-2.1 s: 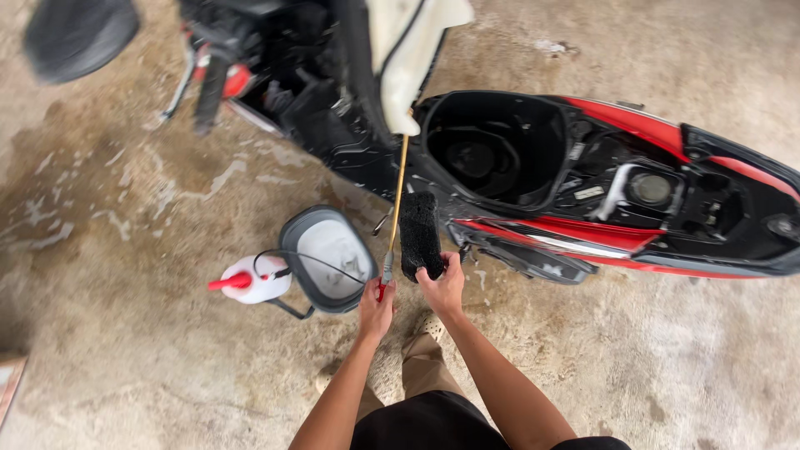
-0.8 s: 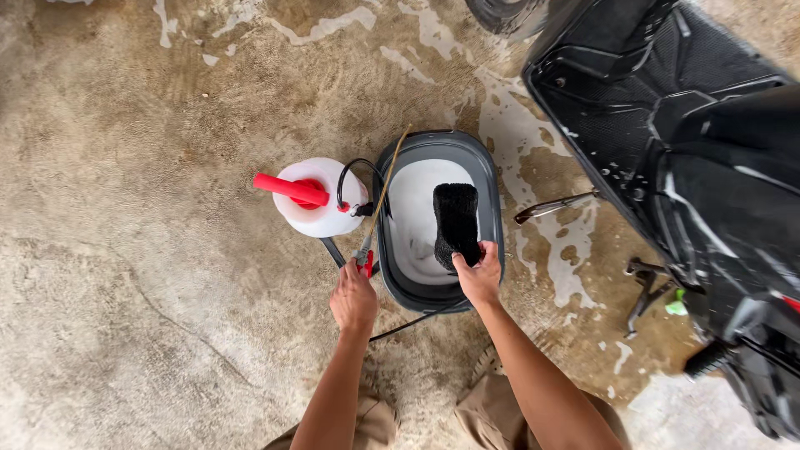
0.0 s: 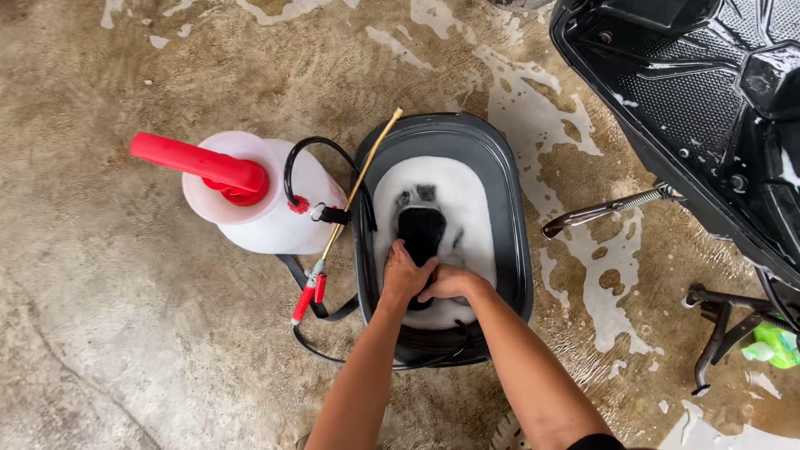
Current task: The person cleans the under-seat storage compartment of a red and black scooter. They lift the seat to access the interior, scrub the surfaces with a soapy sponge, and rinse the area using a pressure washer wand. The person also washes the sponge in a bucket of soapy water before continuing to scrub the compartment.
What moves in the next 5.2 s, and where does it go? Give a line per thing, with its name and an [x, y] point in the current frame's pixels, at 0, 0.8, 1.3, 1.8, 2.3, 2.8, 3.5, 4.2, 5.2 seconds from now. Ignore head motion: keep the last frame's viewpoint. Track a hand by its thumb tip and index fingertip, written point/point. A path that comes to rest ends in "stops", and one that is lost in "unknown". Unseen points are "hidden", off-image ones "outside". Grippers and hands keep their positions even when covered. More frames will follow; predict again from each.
black sponge: [421, 244] [438, 268] [438, 229] [440, 267] [441, 247] [437, 267] [437, 247] [432, 264] [421, 253]
left hand: [435, 260]/[400, 239] [433, 283]/[433, 257] [420, 242]/[407, 222] [428, 284]/[425, 263] [433, 248]/[410, 226] [439, 280]/[422, 264] [421, 230]/[400, 223] [427, 245]/[412, 252] [426, 253]/[397, 231]
right hand: [427, 301]/[430, 284] [447, 249]/[462, 249] [471, 218]/[482, 221] [445, 254]/[457, 258] [464, 231]/[470, 230] [448, 255]/[457, 260] [472, 228]/[475, 242] [435, 247]/[437, 255] [433, 256]/[447, 246]

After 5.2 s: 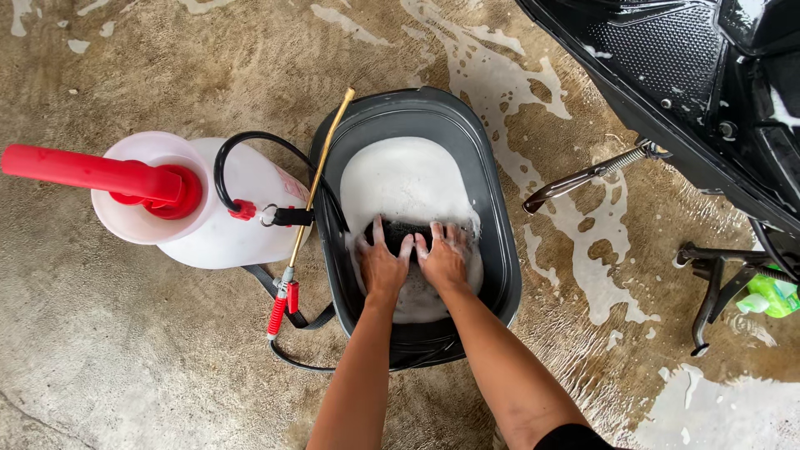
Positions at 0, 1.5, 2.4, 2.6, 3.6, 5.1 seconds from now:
black sponge: [406, 239] [413, 262] [414, 239] [412, 258] [417, 237] [412, 249]
left hand: [410, 239]/[375, 219] [408, 251]/[389, 252] [412, 246]/[390, 222] [401, 244]/[391, 257] [409, 233]/[397, 235] [404, 240]/[383, 240]
right hand: [420, 239]/[436, 224] [420, 250]/[426, 249] [421, 237]/[436, 226] [423, 242]/[427, 243] [429, 224]/[446, 219] [421, 241]/[430, 241]

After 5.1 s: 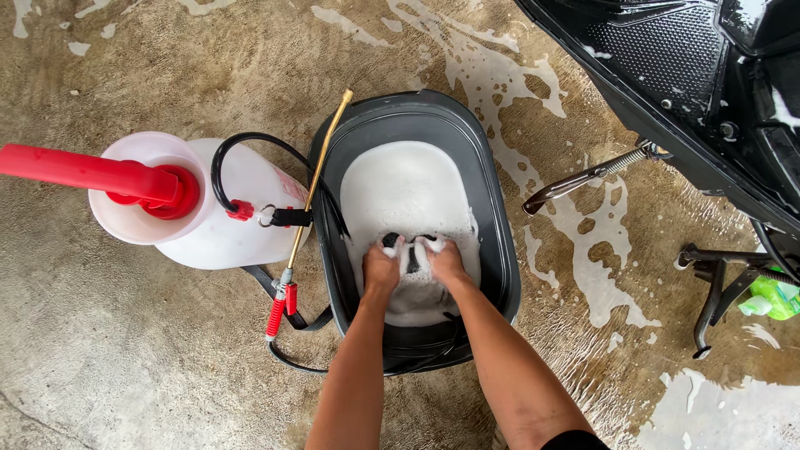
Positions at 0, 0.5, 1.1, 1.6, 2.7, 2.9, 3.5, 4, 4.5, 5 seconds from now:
black sponge: [411, 250] [406, 228] [412, 255] [407, 227] [415, 271] [413, 234] [414, 260] [417, 225] [421, 220] [424, 242]
left hand: [403, 241]/[382, 241] [402, 239]/[379, 211] [414, 254]/[391, 266] [386, 232]/[357, 223] [400, 247]/[389, 255] [394, 226]/[374, 215] [413, 257]/[394, 266] [389, 222]/[377, 216] [411, 226]/[384, 213] [422, 252]/[403, 240]
right hand: [420, 241]/[429, 241] [421, 232]/[440, 207] [425, 252]/[435, 250] [450, 221]/[456, 231] [423, 250]/[436, 251] [439, 220]/[456, 208] [420, 255]/[432, 255] [454, 214]/[462, 210] [445, 211]/[434, 216] [427, 224]/[453, 231]

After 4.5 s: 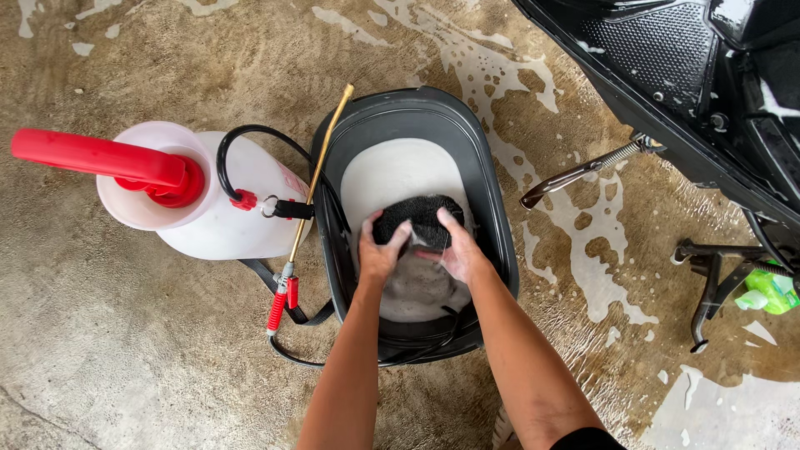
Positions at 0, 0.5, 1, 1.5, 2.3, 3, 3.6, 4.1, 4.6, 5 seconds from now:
black sponge: [418, 221] [420, 243] [421, 247] [407, 208] [405, 229] [407, 213] [417, 217] [426, 224] [412, 232] [414, 230]
left hand: [408, 227]/[381, 214] [418, 253]/[399, 242] [423, 253]/[390, 239] [354, 209]/[356, 194] [400, 223]/[391, 227] [409, 220]/[385, 196] [401, 245]/[394, 207] [394, 247]/[396, 205] [413, 243]/[404, 217] [416, 214]/[392, 200]
right hand: [442, 212]/[431, 217] [423, 226]/[449, 233] [438, 233]/[454, 236] [466, 180]/[444, 176] [405, 215]/[411, 215] [413, 216]/[424, 198] [429, 217]/[441, 205] [453, 201]/[450, 200] [439, 173]/[448, 161] [413, 176]/[418, 166]

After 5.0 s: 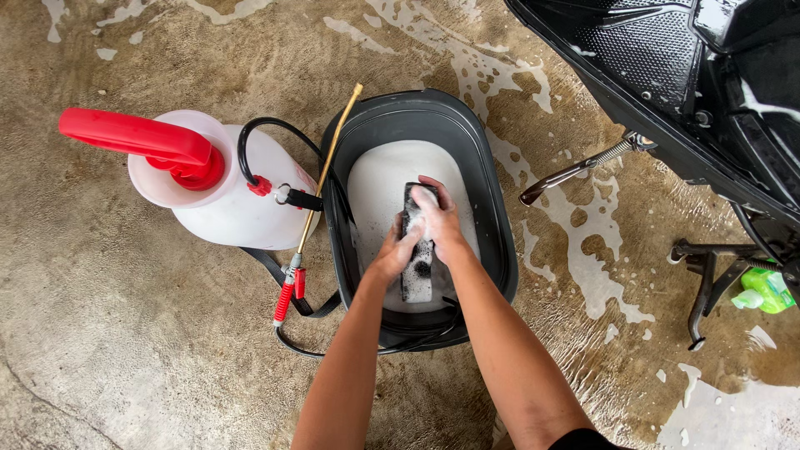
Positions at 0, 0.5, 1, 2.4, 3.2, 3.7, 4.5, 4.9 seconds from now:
black sponge: [419, 243] [421, 238] [425, 218] [427, 231] [419, 211] [421, 211] [413, 208] [419, 230]
left hand: [421, 227]/[398, 216] [404, 213]/[417, 209] [425, 230]/[412, 223] [412, 262]/[404, 233] [424, 236]/[405, 211] [424, 230]/[399, 219] [427, 250]/[388, 221] [412, 270]/[397, 245]
right hand: [419, 189]/[424, 181] [426, 189]/[423, 191] [435, 178]/[440, 171] [434, 220]/[449, 196] [453, 165]/[467, 160] [439, 166]/[435, 167] [424, 217]/[442, 205] [418, 246]/[435, 231]

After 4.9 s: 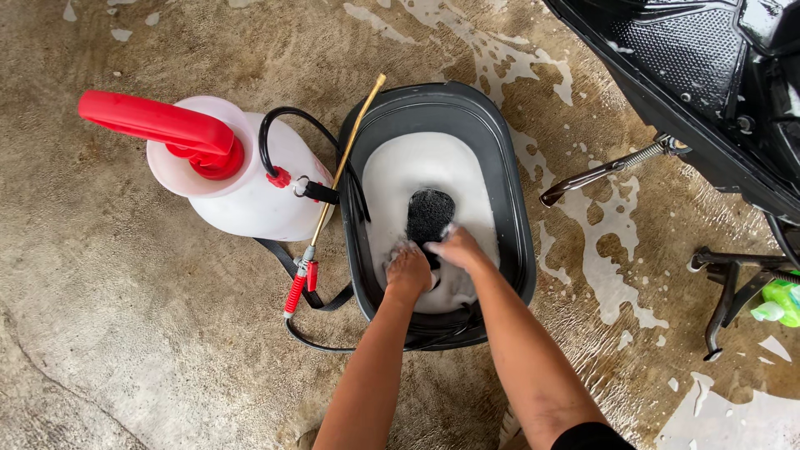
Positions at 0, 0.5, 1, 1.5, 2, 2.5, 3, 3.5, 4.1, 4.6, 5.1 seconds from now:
black sponge: [429, 228] [430, 206] [438, 199] [419, 181] [404, 212] [415, 218] [434, 252] [436, 234] [429, 228] [428, 239] [418, 234]
left hand: [420, 268]/[406, 242] [424, 229]/[427, 217] [444, 218]/[426, 202] [430, 202]/[412, 179] [404, 214]/[403, 211] [414, 215]/[411, 206] [443, 258]/[408, 246] [433, 270]/[409, 224] [434, 248]/[411, 221] [433, 241]/[418, 229] [423, 227]/[404, 226]
right hand: [427, 244]/[445, 229] [460, 183]/[457, 181] [446, 159]/[444, 151] [422, 156]/[424, 123] [430, 133]/[447, 103] [417, 176]/[423, 171] [439, 212]/[446, 230] [447, 225]/[469, 213] [465, 185]/[466, 181] [452, 187]/[444, 185] [432, 195]/[429, 203]

